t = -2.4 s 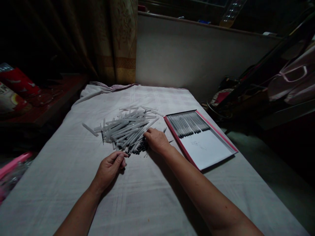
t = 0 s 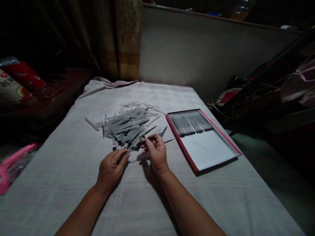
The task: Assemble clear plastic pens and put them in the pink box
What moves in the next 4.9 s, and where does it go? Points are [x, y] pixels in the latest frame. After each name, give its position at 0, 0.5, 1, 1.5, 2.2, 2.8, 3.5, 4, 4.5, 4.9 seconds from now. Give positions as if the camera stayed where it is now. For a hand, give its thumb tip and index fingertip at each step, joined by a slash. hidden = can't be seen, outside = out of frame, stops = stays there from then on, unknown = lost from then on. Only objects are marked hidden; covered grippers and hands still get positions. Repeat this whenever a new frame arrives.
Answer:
clear plastic pen barrel: [126, 151] [124, 150] [111, 151] [125, 151] [130, 154] [133, 156] [135, 156] [135, 157] stops
thin pen refill: [148, 137] [137, 143] hidden hidden hidden hidden hidden hidden hidden hidden
small black end plug: hidden hidden [122, 163] [136, 149] [137, 152] hidden hidden hidden hidden hidden
left hand: [129, 155]/[129, 152] [125, 154]/[127, 150] [114, 150]/[116, 146] [126, 155]/[128, 149] [130, 157]/[132, 152] [132, 159]/[133, 153] [133, 160]/[135, 155] stops
right hand: [145, 138]/[149, 139] [138, 145]/[137, 145] [125, 164]/[122, 161] [137, 152]/[134, 150] [139, 154]/[134, 152] [137, 155]/[137, 160] [141, 159]/[138, 157] [141, 159]/[139, 156] [141, 159]/[139, 160] [141, 158]/[140, 163]

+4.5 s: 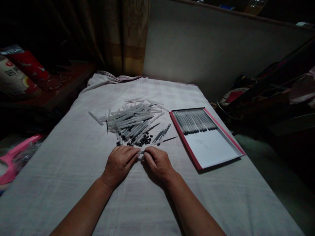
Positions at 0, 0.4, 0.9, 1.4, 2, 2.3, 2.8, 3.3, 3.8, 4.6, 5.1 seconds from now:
clear plastic pen barrel: [140, 152] [140, 153] [141, 153] [141, 154] [148, 146] [148, 145] [145, 147] [144, 148] [145, 155] [143, 152] [187, 120]
clear pen cap: hidden hidden hidden hidden [120, 139] [125, 146] [128, 147] [129, 148] hidden hidden hidden
left hand: [139, 155]/[140, 151] [139, 156]/[140, 151] [138, 155]/[139, 151] [140, 156]/[141, 152] [121, 141]/[118, 140] [126, 149]/[126, 145] [128, 150]/[127, 147] [128, 151]/[128, 147] [136, 156]/[137, 154] [135, 154]/[136, 147] [132, 149]/[132, 143]
right hand: [145, 154]/[142, 155] [145, 153]/[144, 158] [147, 154]/[145, 162] [146, 156]/[143, 154] [157, 149]/[156, 147] [159, 148]/[157, 146] [159, 150]/[156, 148] [159, 150]/[156, 149] [156, 160]/[152, 163] [155, 154]/[154, 160] [191, 120]/[189, 121]

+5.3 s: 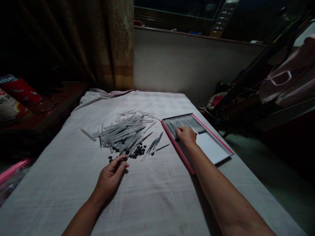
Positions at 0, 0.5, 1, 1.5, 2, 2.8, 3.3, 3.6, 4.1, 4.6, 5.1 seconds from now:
clear plastic pen barrel: hidden hidden hidden [138, 135] [134, 149] [119, 167] [123, 163] [130, 163] [131, 162] [128, 159] [129, 159]
thin pen refill: [162, 147] [162, 147] [162, 147] hidden hidden [161, 149] [162, 144] [154, 151] [150, 152] hidden hidden
small black end plug: [153, 154] [153, 154] [153, 154] [153, 154] [153, 154] [153, 154] [153, 154] [153, 154] [153, 154] [153, 154] [180, 173]
right hand: [177, 129]/[176, 130] [181, 129]/[178, 131] [166, 129]/[163, 127] [136, 136]/[135, 133] [139, 145]/[137, 145] [160, 150]/[157, 146] [163, 147]/[160, 145] [162, 145]/[163, 145] [148, 152]/[149, 151] [148, 159]/[146, 157] [180, 178]/[178, 178]

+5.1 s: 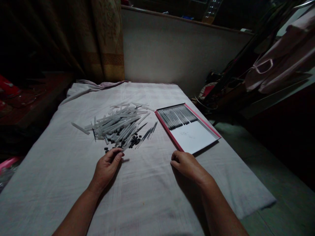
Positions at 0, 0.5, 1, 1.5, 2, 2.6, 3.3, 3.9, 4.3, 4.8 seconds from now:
clear plastic pen barrel: [124, 148] [130, 150] [132, 152] [131, 152] stops
small black end plug: [173, 158] [143, 143] [139, 147] [138, 148] [138, 148] [138, 149] [137, 147] hidden hidden hidden
left hand: [123, 153]/[122, 151] [124, 155]/[125, 153] [126, 157]/[127, 155] stops
right hand: [173, 162]/[171, 162] [144, 145]/[140, 143] [140, 149]/[137, 148] [140, 150]/[137, 151] [141, 153]/[139, 150] [140, 151]/[140, 155] [141, 152]/[137, 149] [140, 152]/[139, 155] stops

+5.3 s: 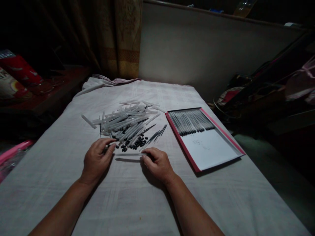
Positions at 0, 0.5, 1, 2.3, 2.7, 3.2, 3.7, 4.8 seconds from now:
clear plastic pen barrel: [129, 154] [136, 154] [139, 148] [137, 154] [136, 156] [135, 157] [178, 126] [184, 122]
clear pen cap: [113, 144] [114, 133] [123, 149] hidden hidden hidden hidden hidden
left hand: [115, 144]/[116, 141] [116, 133]/[115, 132] [123, 152]/[124, 148] [126, 155]/[127, 152] [127, 157]/[129, 154] [126, 158]/[129, 156] [121, 147]/[120, 139] [123, 150]/[124, 145]
right hand: [144, 157]/[140, 155] [145, 155]/[143, 154] [154, 147]/[151, 147] [147, 155]/[145, 154] [145, 159]/[142, 164] [144, 159]/[143, 168] [184, 127]/[180, 126] [186, 124]/[183, 122]

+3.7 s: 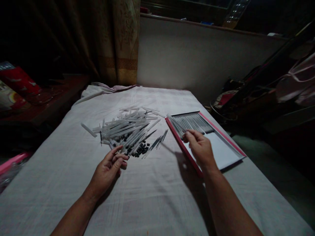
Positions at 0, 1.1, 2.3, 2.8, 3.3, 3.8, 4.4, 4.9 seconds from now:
clear plastic pen barrel: [179, 132] [184, 127] hidden hidden hidden hidden hidden hidden
clear plastic pen barrel: hidden hidden [152, 124] [153, 122] [129, 163] [115, 169] [119, 157] [125, 161]
thin pen refill: hidden hidden hidden hidden hidden hidden [155, 135] [145, 141]
left hand: [124, 156]/[122, 147] [126, 159]/[127, 153] [118, 156]/[122, 163] [121, 157]/[122, 162] [126, 161]/[127, 157] [117, 154]/[118, 155] [122, 161]/[123, 155] [126, 165]/[127, 158]
right hand: [186, 133]/[182, 131] [186, 129]/[183, 127] [154, 126]/[152, 126] [155, 125]/[153, 123] [127, 162]/[122, 163] [152, 131]/[148, 126] [163, 128]/[164, 130] [154, 130]/[155, 133]

